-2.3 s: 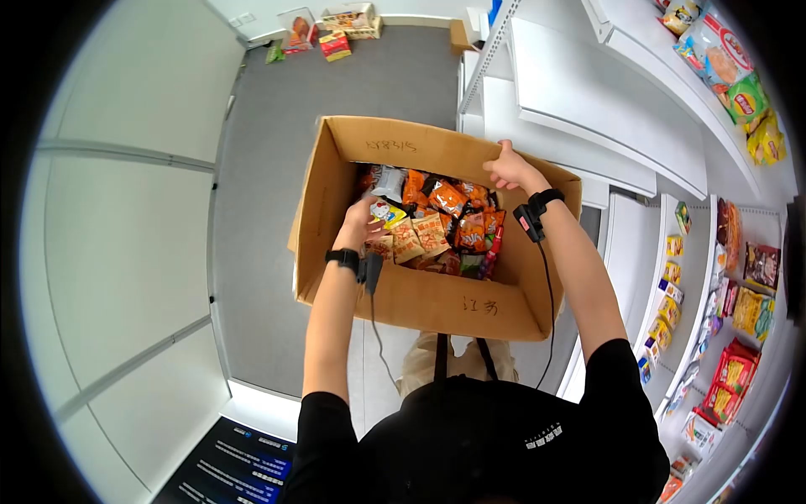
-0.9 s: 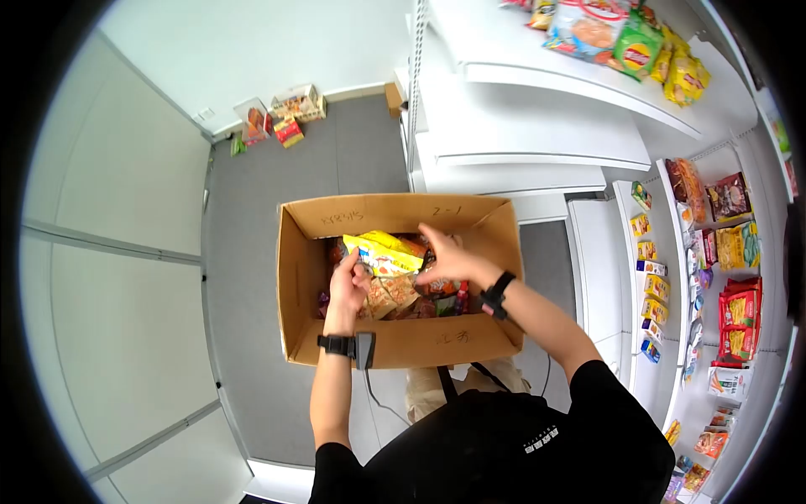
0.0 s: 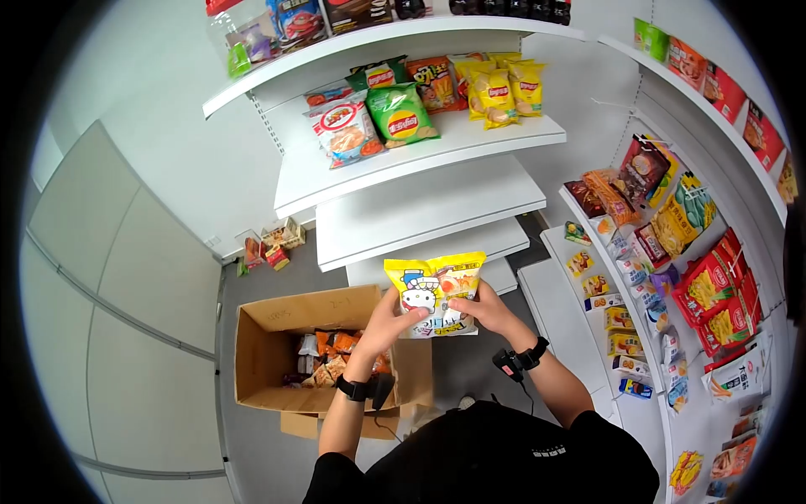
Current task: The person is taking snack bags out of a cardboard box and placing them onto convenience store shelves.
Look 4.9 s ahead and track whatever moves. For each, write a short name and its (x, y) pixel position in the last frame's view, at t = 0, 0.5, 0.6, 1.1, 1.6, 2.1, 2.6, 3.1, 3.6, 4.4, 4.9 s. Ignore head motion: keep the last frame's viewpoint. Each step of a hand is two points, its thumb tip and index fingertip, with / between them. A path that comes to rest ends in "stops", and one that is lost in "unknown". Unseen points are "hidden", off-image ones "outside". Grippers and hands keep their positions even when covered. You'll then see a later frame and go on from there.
yellow Hello Kitty snack bag: (435, 294) (442, 266) (432, 254) (323, 193) (279, 141) (291, 132) (294, 138) stops
left hand: (426, 311)/(420, 285) (439, 286)/(422, 256) (428, 276)/(409, 247) (321, 203)/(308, 190) (279, 144)/(271, 141) (286, 134)/(274, 129) (281, 142)/(264, 143) (267, 287)/(256, 292) (307, 396)/(312, 400) (293, 379)/(299, 387) (305, 382)/(312, 390)
right hand: (452, 303)/(447, 280) (459, 273)/(457, 250) (449, 262)/(447, 238) (377, 207)/(377, 188) (378, 201)/(374, 197) (395, 197)/(392, 192) (398, 212)/(394, 207) (415, 284)/(409, 285) (392, 341)/(394, 348) (381, 353)/(386, 358) (382, 347)/(382, 356)

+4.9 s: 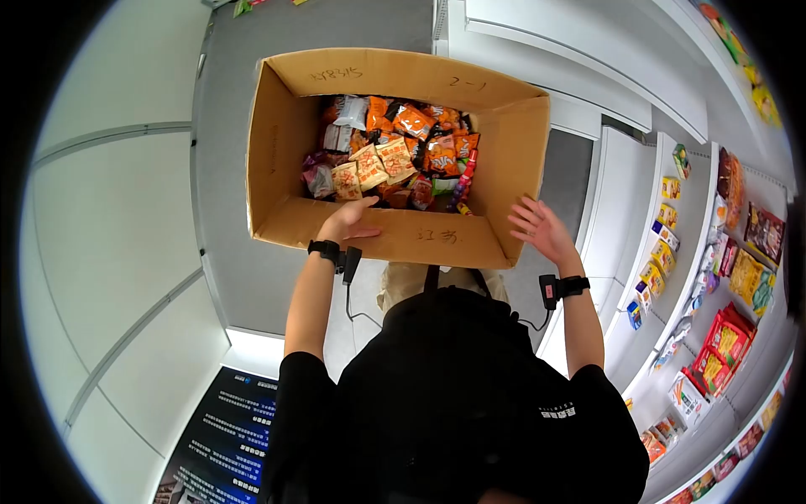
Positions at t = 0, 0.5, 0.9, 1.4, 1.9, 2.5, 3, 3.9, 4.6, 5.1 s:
white and pink Panpan snack bag: (319, 178) (319, 178) (319, 178) (320, 176) (322, 164) (433, 136) (546, 253) (712, 279) (746, 223) (754, 126)
left hand: (375, 197)/(373, 202) (372, 193)/(366, 200) (327, 174)/(336, 180) (314, 179)/(314, 180) (321, 170)/(326, 169) (390, 156)/(399, 157) (504, 304)/(508, 276) (708, 305)/(716, 269) (738, 247)/(738, 212) (752, 149)/(748, 121)
right hand: (543, 201)/(521, 200) (542, 193)/(520, 202) (541, 194)/(519, 201) (539, 192)/(521, 201) (541, 195)/(520, 204) (539, 194)/(521, 192) (571, 279)/(563, 229) (707, 311)/(718, 266) (748, 256)/(754, 225) (763, 169)/(762, 131)

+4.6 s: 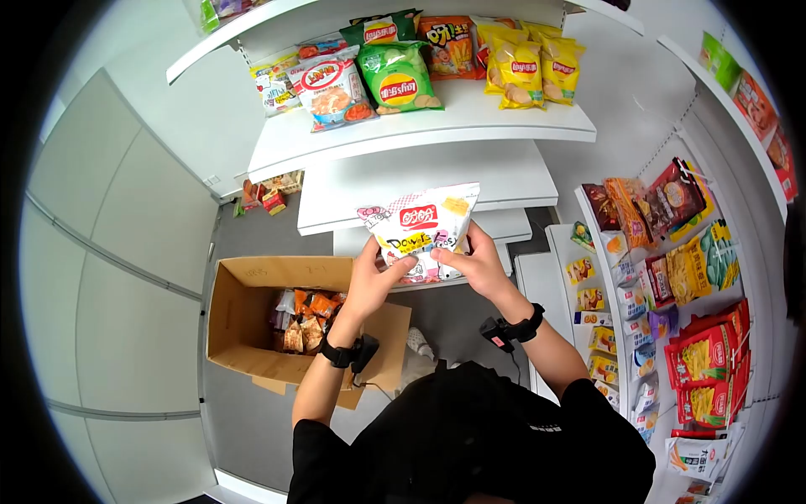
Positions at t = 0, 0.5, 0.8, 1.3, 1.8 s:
white and pink Panpan snack bag: (421, 232) (344, 170) (271, 133) (271, 97) (277, 96)
left hand: (412, 259)/(400, 235) (337, 190)/(330, 178) (261, 154)/(256, 144) (261, 104)/(260, 102) (269, 108)/(268, 112)
right hand: (436, 253)/(438, 223) (358, 186)/(366, 158) (360, 170)/(362, 143) (385, 169)/(384, 153) (387, 174)/(388, 161)

